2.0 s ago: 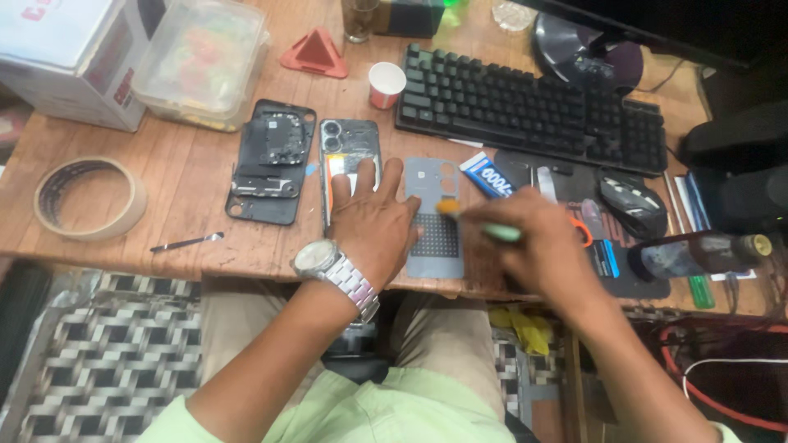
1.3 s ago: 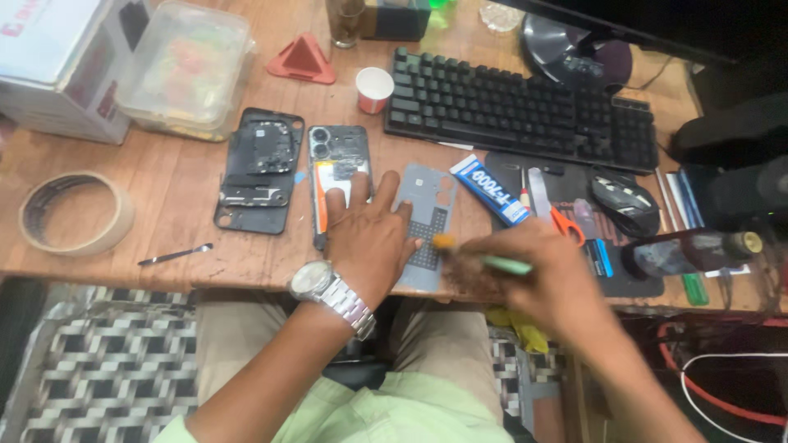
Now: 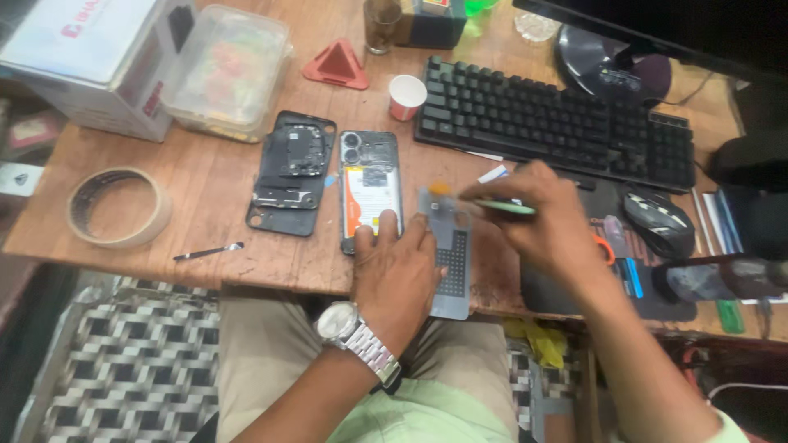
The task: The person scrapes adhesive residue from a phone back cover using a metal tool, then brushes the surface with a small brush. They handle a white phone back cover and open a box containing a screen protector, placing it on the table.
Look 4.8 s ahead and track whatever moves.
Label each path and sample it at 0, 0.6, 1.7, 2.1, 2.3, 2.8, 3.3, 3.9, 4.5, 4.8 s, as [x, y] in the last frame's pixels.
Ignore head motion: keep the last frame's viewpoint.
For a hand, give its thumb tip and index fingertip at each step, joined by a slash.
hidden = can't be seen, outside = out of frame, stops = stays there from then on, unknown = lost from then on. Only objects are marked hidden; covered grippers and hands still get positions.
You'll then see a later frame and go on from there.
small brush with green handle: [484, 202] [499, 197] [480, 196] [488, 173] [486, 172] [487, 176] [507, 217] [537, 253] [588, 239] [582, 243]
white phone back cover: [448, 252] [446, 249] [444, 249] [446, 251] [447, 249] [448, 248] [451, 249] [443, 247] [459, 234] [469, 225]
blue T-7000 glue tube: [495, 175] [495, 175] [495, 175] hidden hidden hidden [516, 190] [524, 205] stops
left hand: [439, 272]/[425, 243] [441, 269]/[425, 241] [439, 268]/[423, 239] [440, 270]/[423, 239] [443, 270]/[425, 237] [441, 269]/[425, 232] [461, 278]/[439, 226] [437, 320]/[447, 282] [459, 306]/[469, 279] [454, 285]/[455, 270]
right hand: [480, 215]/[473, 196] [490, 210]/[489, 189] [479, 206]/[472, 191] [482, 182]/[474, 171] [485, 180]/[481, 166] [486, 182]/[478, 167] [507, 219]/[509, 198] [573, 284]/[526, 252] [581, 267]/[604, 224] [540, 277]/[549, 251]

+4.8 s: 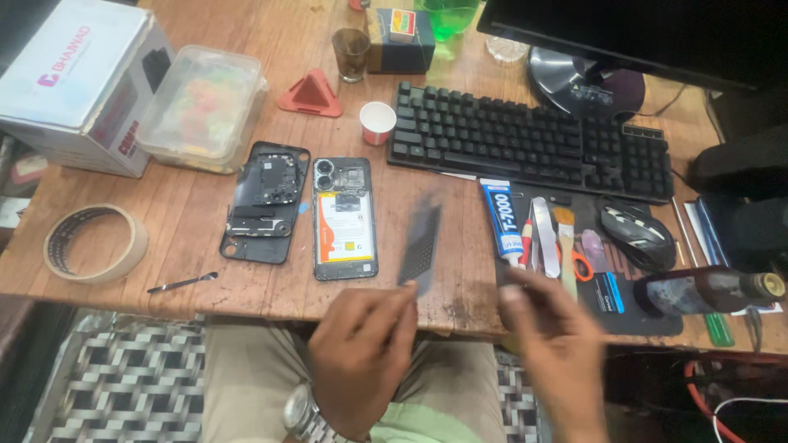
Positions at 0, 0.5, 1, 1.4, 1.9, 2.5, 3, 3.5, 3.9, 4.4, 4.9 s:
white phone back cover: [420, 246] [454, 242] [460, 361] [477, 327] [474, 334] [474, 320] [479, 316] [472, 304] [468, 265] [451, 247] [450, 243]
opened phone with exposed battery: [345, 218] [345, 218] [345, 218] [345, 218] [353, 206] [351, 209] [355, 205] [356, 203] [366, 248] [397, 247] [388, 238]
left hand: [409, 305]/[408, 291] [410, 319]/[407, 309] [350, 293]/[377, 294] [363, 255]/[312, 216] [380, 232]/[310, 203] [374, 227]/[297, 196] [380, 226]/[313, 193] [368, 220]/[325, 199] [378, 254]/[356, 226] [401, 257]/[378, 229] [392, 245]/[375, 221]
right hand: [503, 291]/[512, 265] [457, 303]/[459, 280] [495, 396]/[498, 391] [494, 361]/[500, 362] [494, 360]/[495, 362] [494, 346]/[493, 344] [500, 345]/[498, 342] [501, 339]/[500, 312] [490, 306]/[501, 269] [457, 280]/[467, 244] [459, 283]/[469, 248]

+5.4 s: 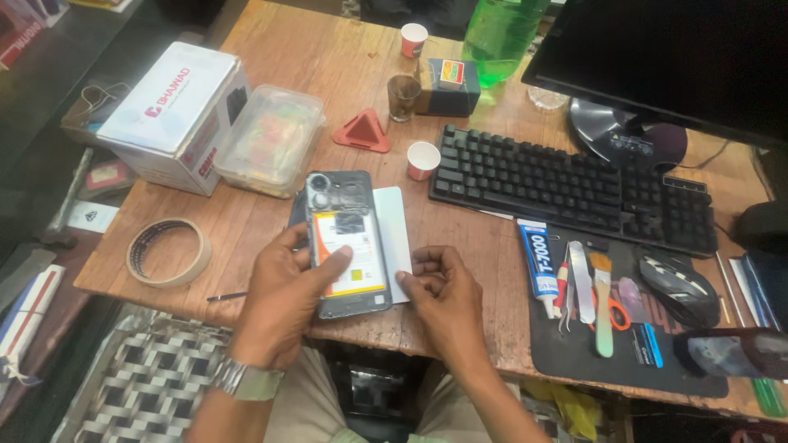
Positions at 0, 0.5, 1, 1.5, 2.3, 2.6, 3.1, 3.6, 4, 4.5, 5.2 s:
white phone back cover: [394, 244] [393, 273] [391, 305] stops
opened phone with exposed battery: [347, 244] [378, 242] [386, 239] stops
white Bhaiwad cardboard box: [175, 117] [175, 117] [175, 117] [198, 118] [485, 296] [506, 303] [509, 307] [486, 307] [479, 309] [491, 303] [497, 302]
left hand: [345, 254]/[331, 227] [378, 253]/[353, 227] [358, 226]/[335, 214] [220, 128]/[157, 83] [531, 329]/[483, 242] [551, 342]/[502, 255] [573, 347]/[507, 259] [435, 260]/[454, 194] [456, 279]/[448, 235] [485, 336]/[487, 229] [466, 348]/[493, 229]
right hand: [402, 277]/[413, 261] [416, 307]/[428, 266] [399, 320]/[426, 264] [411, 312]/[417, 274] [509, 407]/[540, 339] [504, 415]/[550, 335] [509, 421]/[571, 367] [531, 405]/[547, 361] [537, 361]/[523, 325] [498, 336]/[485, 307] [530, 341]/[498, 281]

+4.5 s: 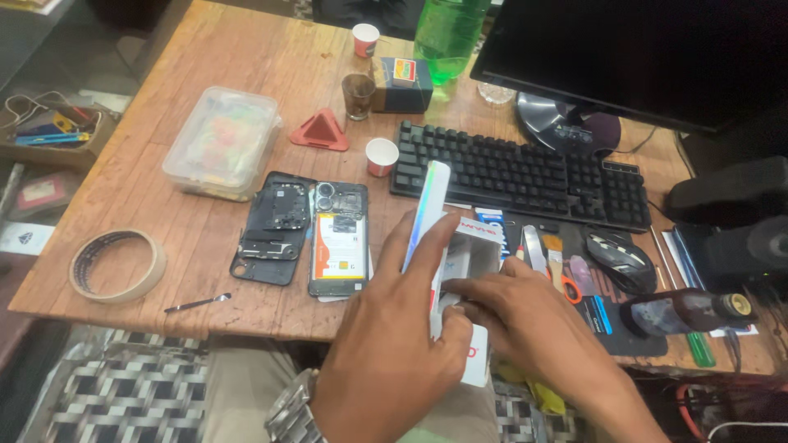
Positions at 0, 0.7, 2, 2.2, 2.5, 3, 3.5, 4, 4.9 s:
white Bhaiwad cardboard box: [458, 281] [463, 281] [459, 287] [422, 290] [281, 267] [205, 250] [260, 295] [253, 358] [343, 264]
white screen protector packet: hidden hidden [588, 291] [634, 320] [493, 289] [431, 280] stops
left hand: [453, 310]/[451, 209] [436, 325]/[456, 210] [402, 311]/[422, 195] [347, 327]/[348, 191] [180, 320]/[132, 155] [235, 313]/[213, 176] [151, 369]/[115, 207] [198, 433]/[148, 276] [392, 322]/[384, 239]
right hand: [466, 316]/[453, 289] [496, 318]/[465, 264] [601, 344]/[613, 281] [660, 326]/[634, 297] [513, 329]/[514, 291] [429, 319]/[446, 265] [444, 356]/[439, 275] [370, 402]/[366, 306] [397, 345]/[400, 264]

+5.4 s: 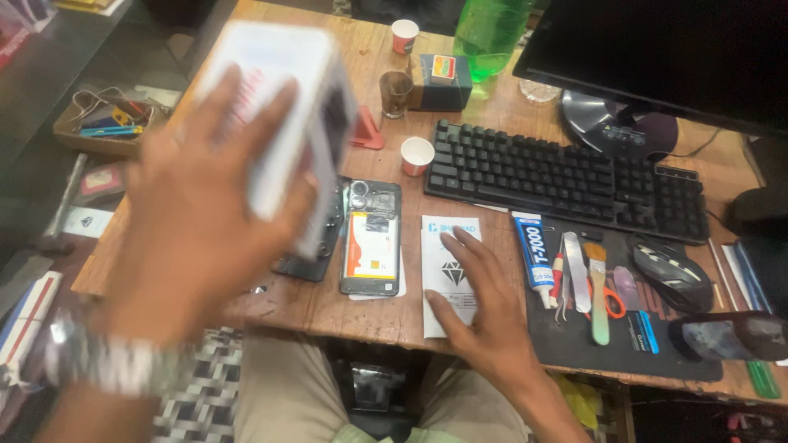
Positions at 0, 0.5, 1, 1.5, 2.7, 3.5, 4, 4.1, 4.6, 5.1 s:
white Bhaiwad cardboard box: [277, 129] [220, 83] [237, 99] [175, 116] [180, 125] stops
left hand: [309, 186]/[290, 88] [244, 105]/[214, 32] [258, 120]/[232, 45] [184, 141]/[149, 71] [291, 188]/[255, 151] [289, 189]/[256, 157] [286, 201]/[259, 154] [286, 200]/[260, 154] [286, 193]/[258, 154] [283, 192]/[254, 154]
right hand: [431, 298]/[449, 237] [443, 303]/[454, 264] [443, 296]/[453, 259] [370, 222]/[366, 175] [320, 118]/[319, 115] [336, 132]/[334, 128] [307, 179]/[310, 155] [299, 188]/[306, 166] [301, 182]/[305, 166] [307, 177]/[291, 164]

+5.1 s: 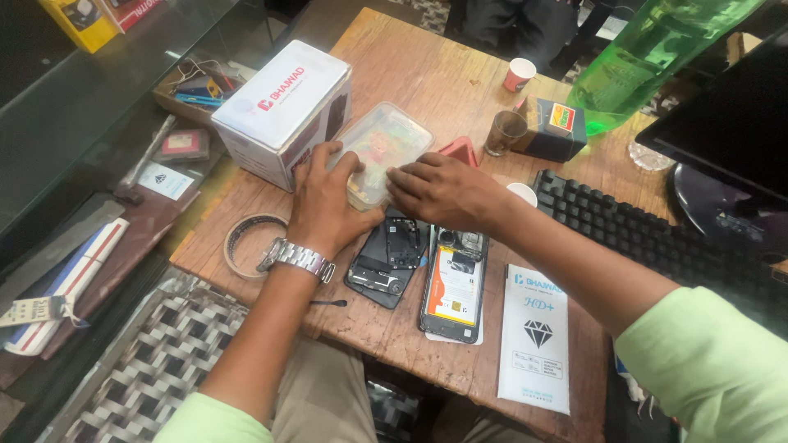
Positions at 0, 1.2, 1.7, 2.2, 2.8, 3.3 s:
clear plastic lidded container: [379, 153] [365, 162] [373, 156] [366, 157] [368, 156] [356, 152]
small clear bag of colorful rubber bands: hidden [376, 161] [402, 112] [379, 131] [388, 129] [429, 180]
left hand: [376, 210]/[359, 167] [386, 213]/[328, 124] [386, 193]/[338, 127] [368, 180]/[355, 119] [383, 158]/[348, 72] [438, 209]/[396, 150]
right hand: [406, 203]/[394, 186] [384, 187]/[366, 148] [423, 95]/[427, 89] [397, 134]/[398, 127] [413, 115]/[404, 108] [481, 172]/[467, 163]

